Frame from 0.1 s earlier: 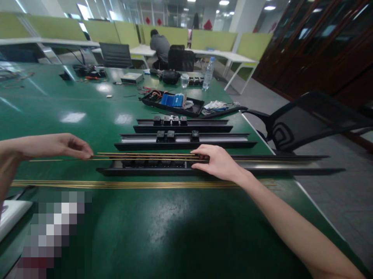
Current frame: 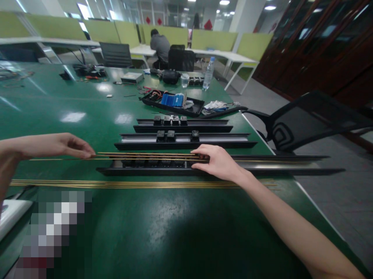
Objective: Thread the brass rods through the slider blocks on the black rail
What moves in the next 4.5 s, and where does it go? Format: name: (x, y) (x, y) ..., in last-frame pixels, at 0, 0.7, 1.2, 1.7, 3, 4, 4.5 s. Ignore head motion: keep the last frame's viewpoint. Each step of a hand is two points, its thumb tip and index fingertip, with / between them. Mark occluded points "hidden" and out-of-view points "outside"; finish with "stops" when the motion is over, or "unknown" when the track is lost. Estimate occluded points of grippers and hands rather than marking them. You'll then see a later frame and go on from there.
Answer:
long thin brass rod: (166, 160) (167, 160) (168, 159) (165, 160) (147, 159) stops
left hand: (92, 154)/(95, 156) (150, 168)/(154, 148) (161, 166)/(161, 154) (153, 167)/(155, 152) (125, 166)/(129, 155) (139, 165)/(142, 155) (140, 166)/(143, 154)
right hand: (193, 166)/(190, 155) (182, 169)/(179, 150) (180, 165)/(176, 150) (173, 168)/(171, 147) (154, 164)/(150, 149) stops

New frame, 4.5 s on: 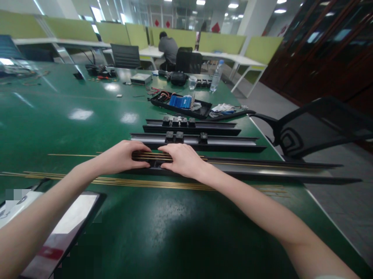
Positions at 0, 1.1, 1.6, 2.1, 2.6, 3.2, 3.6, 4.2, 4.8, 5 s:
long thin brass rod: (156, 159) (196, 162) (190, 161) (188, 160) (189, 161) (197, 161) stops
left hand: (151, 165)/(153, 154) (193, 169)/(191, 156) (192, 169)/(188, 158) (185, 169)/(188, 155) (184, 170)/(188, 153) (201, 174)/(201, 152) (203, 168)/(198, 158) stops
right hand: (162, 165)/(158, 149) (223, 172)/(220, 157) (198, 166)/(196, 155) (200, 167)/(197, 154) (203, 168)/(202, 152) (245, 169)/(242, 162) (242, 167)/(237, 164) stops

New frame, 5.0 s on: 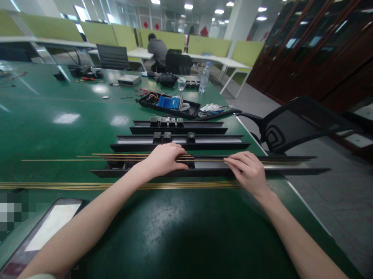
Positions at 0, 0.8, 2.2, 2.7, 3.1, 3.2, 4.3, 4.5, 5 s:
long thin brass rod: (184, 160) (184, 160) (182, 161) (183, 160) (178, 160) (175, 160) stops
left hand: (189, 167)/(185, 157) (189, 167)/(185, 157) (189, 167)/(185, 157) (189, 167)/(184, 158) (178, 169)/(179, 153) (174, 170)/(176, 155) (160, 170)/(163, 158) stops
right hand: (229, 163)/(224, 160) (230, 163)/(225, 160) (191, 161)/(197, 168) (195, 161)/(202, 168) (205, 161)/(212, 169) (207, 161)/(214, 170) (220, 163)/(226, 171) (224, 163)/(230, 171) (231, 164)/(237, 171)

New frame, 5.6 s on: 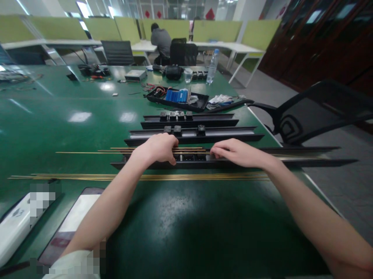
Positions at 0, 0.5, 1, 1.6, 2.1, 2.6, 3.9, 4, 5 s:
right hand: (212, 151)/(215, 159) (203, 153)/(209, 157) (205, 153)/(212, 157) (208, 154)/(214, 156) (211, 154)/(217, 156) (215, 153)/(223, 160) (222, 153)/(224, 162) (222, 153)/(224, 162) (228, 152)/(230, 162)

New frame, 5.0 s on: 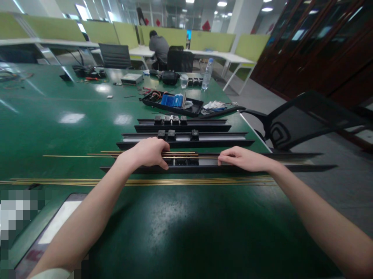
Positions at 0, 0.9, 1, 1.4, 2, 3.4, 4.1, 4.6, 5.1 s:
right hand: (219, 158)/(221, 167) (221, 158)/(224, 167) (221, 158)/(225, 167) (226, 159)/(232, 167) (221, 148)/(215, 153) (196, 158)/(201, 161) (196, 157)/(202, 161) (198, 158)/(204, 162) (199, 158)/(207, 161)

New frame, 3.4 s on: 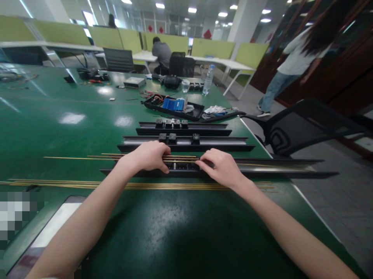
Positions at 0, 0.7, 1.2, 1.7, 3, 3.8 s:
right hand: (197, 162)/(202, 165) (197, 162)/(203, 166) (199, 163)/(205, 166) (200, 162)/(208, 166) (208, 162)/(206, 168) (218, 144)/(216, 159)

